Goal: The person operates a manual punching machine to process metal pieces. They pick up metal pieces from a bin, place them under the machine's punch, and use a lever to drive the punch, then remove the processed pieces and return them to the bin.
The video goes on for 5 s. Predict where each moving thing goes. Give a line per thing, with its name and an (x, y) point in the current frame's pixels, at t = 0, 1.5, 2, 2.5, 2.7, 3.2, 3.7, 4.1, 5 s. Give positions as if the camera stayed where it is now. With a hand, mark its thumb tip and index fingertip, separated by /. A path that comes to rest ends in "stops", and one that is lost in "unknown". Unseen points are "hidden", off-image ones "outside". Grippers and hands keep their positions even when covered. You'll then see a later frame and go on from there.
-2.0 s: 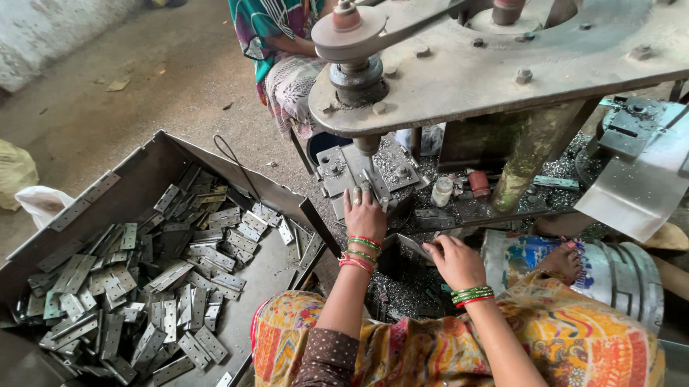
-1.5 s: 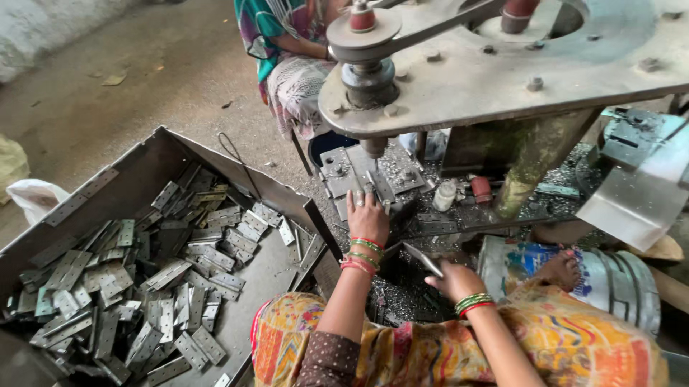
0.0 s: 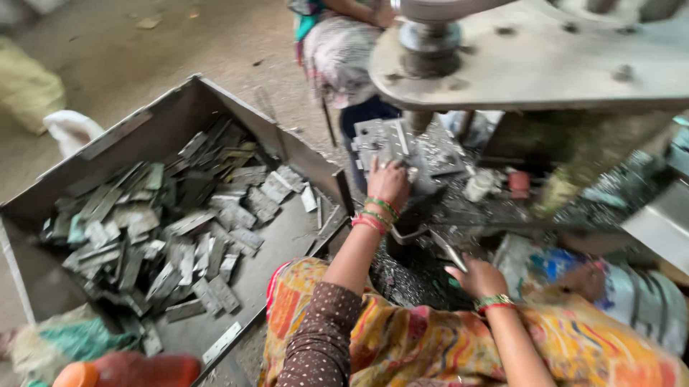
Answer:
steel hinge: (309, 198) (316, 200) (313, 202) (373, 157) (408, 186) (411, 195) (463, 251) (465, 253) (471, 243)
left hand: (405, 180)/(403, 172) (327, 211)/(308, 200) (315, 210)/(310, 201) (360, 187)/(365, 168) (386, 204)/(397, 184) (386, 219)/(396, 195) (452, 275)/(447, 246) (460, 279)/(456, 254) (453, 282)/(478, 264)
right hand: (448, 267)/(465, 262) (465, 249)/(475, 247) (465, 246)/(474, 246) (461, 253)/(470, 254) (461, 251)/(470, 253) (464, 250)/(472, 252) (466, 256)/(470, 245) (473, 254)/(468, 244) (482, 249)/(473, 249)

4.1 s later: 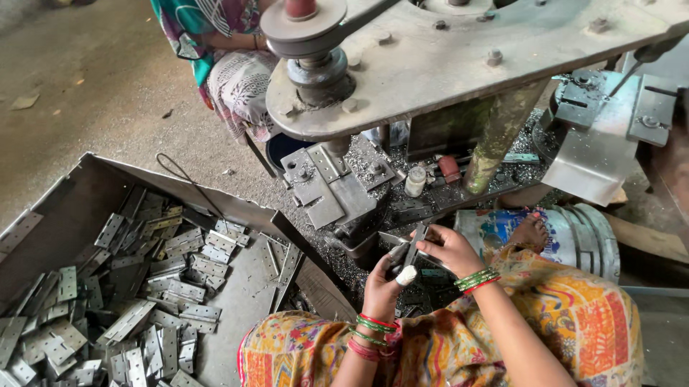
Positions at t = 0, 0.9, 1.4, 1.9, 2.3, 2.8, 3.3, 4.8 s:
steel hinge: (410, 247) (411, 237) (347, 192) (344, 183) (342, 186) (333, 174) (331, 168) (314, 187)
left hand: (413, 273)/(404, 249) (405, 280)/(420, 258) (358, 217)/(362, 199) (347, 204)/(345, 197) (347, 207)/(344, 199) (341, 197)/(338, 193) (336, 191)/(336, 191) (325, 201)/(322, 189)
right hand: (419, 244)/(413, 235) (426, 235)/(419, 238) (411, 229)/(413, 232) (404, 240)/(417, 236) (405, 266)/(421, 256) (407, 265)/(420, 251) (406, 267)/(420, 255) (410, 228)/(420, 220)

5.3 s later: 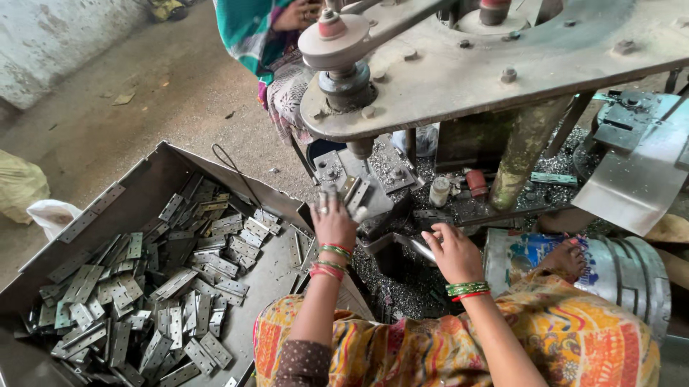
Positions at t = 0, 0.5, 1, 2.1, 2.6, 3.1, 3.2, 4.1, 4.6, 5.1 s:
bent metal lever handle: (409, 243) (407, 242) (413, 250) (416, 258) (418, 250) (414, 237) stops
steel hinge: (354, 193) (361, 187) (355, 183) (356, 181) (349, 162) (345, 157) stops
steel hinge: (310, 256) (310, 256) (310, 256) (310, 256) (310, 256) (310, 256) (310, 256) (292, 232) (288, 232) (265, 233)
left hand: (350, 214)/(340, 195) (380, 210)/(367, 196) (378, 211)/(369, 204) (371, 200)/(368, 203) (362, 191)/(363, 188) (306, 242)/(302, 236) (313, 243)/(312, 235) (306, 237)/(308, 230) (310, 243)/(303, 237) (283, 244)/(278, 237)
right hand: (426, 235)/(437, 229) (424, 235)/(435, 232) (422, 274)/(440, 265) (425, 279)/(443, 274) (426, 271)/(445, 266) (426, 232)/(437, 232) stops

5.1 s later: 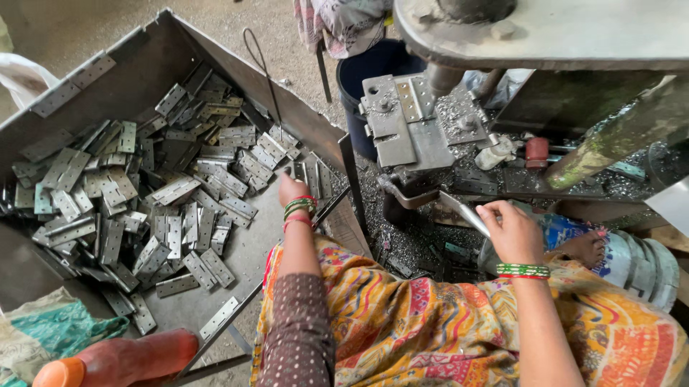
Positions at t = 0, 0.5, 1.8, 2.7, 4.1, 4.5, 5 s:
bent metal lever handle: (458, 207) (451, 210) (451, 210) (446, 223) (453, 211) (459, 215) (460, 212)
steel hinge: (293, 172) (404, 148) (439, 136) (427, 124) (427, 127) (447, 170) (415, 142)
left hand: (293, 183)/(288, 174) (360, 150)/(352, 130) (425, 159)/(415, 163) (417, 145)/(412, 143) (425, 161)/(420, 156) (433, 176)/(438, 164) (407, 170)/(393, 142)
right hand: (479, 208)/(487, 210) (470, 212)/(481, 214) (469, 216)/(480, 216) (452, 243)/(469, 235) (474, 216)/(482, 216) (488, 210)/(493, 210) (485, 210)/(490, 215)

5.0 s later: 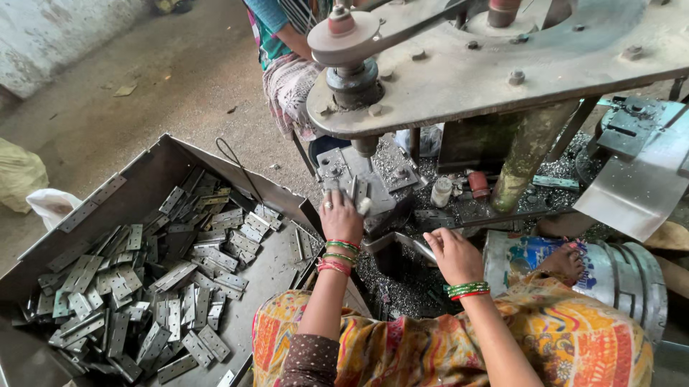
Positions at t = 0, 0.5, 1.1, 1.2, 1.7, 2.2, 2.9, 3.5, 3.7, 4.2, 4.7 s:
bent metal lever handle: (409, 242) (411, 252) (415, 257) (414, 256) (416, 257) (414, 254) (419, 247) (416, 244) (416, 242) (412, 242) (407, 246)
steel hinge: (354, 190) (363, 187) (362, 179) (360, 177) (358, 169) (353, 163) stops
dark steel hinge: (299, 244) (299, 244) (299, 244) (299, 244) (299, 244) (299, 244) (299, 244) (287, 235) (278, 232) (283, 240) (299, 214)
left hand: (363, 214)/(347, 193) (374, 205)/(366, 195) (369, 196)/(368, 194) (369, 197)/(367, 196) (364, 193)/(363, 194) (362, 189)/(363, 190) (301, 232)/(297, 220) (293, 233)/(287, 233) (292, 236)/(281, 232) (294, 242)/(297, 237) (291, 218)/(282, 208)
right hand: (427, 236)/(437, 240) (419, 265)/(436, 259) (422, 274)/(442, 273) (420, 276)/(440, 272) (420, 275)/(439, 267) (420, 273)/(440, 269) (430, 263)/(445, 263) (429, 254)/(442, 253) (429, 253)/(442, 254) (426, 254)/(439, 255) (421, 255)/(435, 258)

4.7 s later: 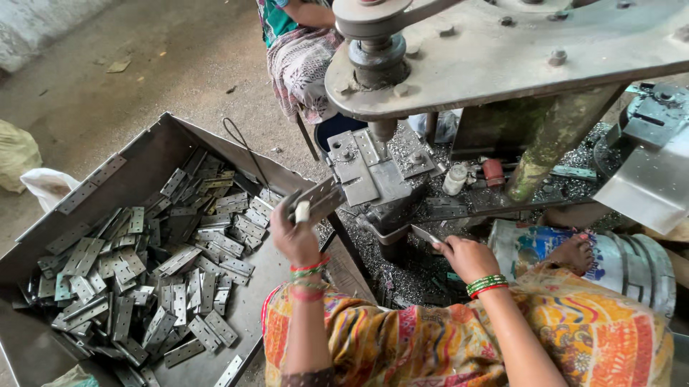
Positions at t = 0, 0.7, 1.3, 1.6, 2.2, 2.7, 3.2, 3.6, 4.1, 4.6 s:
dark steel hinge: (320, 201) (377, 184) (397, 180) (390, 175) (377, 168) (378, 163) (373, 157) (372, 149) (379, 171) (393, 175)
left hand: (304, 204)/(295, 194) (384, 192)/(362, 178) (403, 199)/(390, 187) (391, 195)/(385, 179) (388, 195)/(383, 189) (384, 180)/(379, 182) (378, 181)/(375, 186) (375, 178)/(376, 181) (392, 198)/(390, 194) (383, 184)/(380, 181)
right hand: (437, 244)/(451, 247) (438, 244)/(450, 246) (439, 245)/(453, 248) (435, 244)/(451, 246) (429, 260)/(448, 253) (431, 265)/(449, 256) (429, 265)/(447, 253) (430, 257)/(447, 249) (437, 231)/(449, 234) (443, 225)/(449, 229)

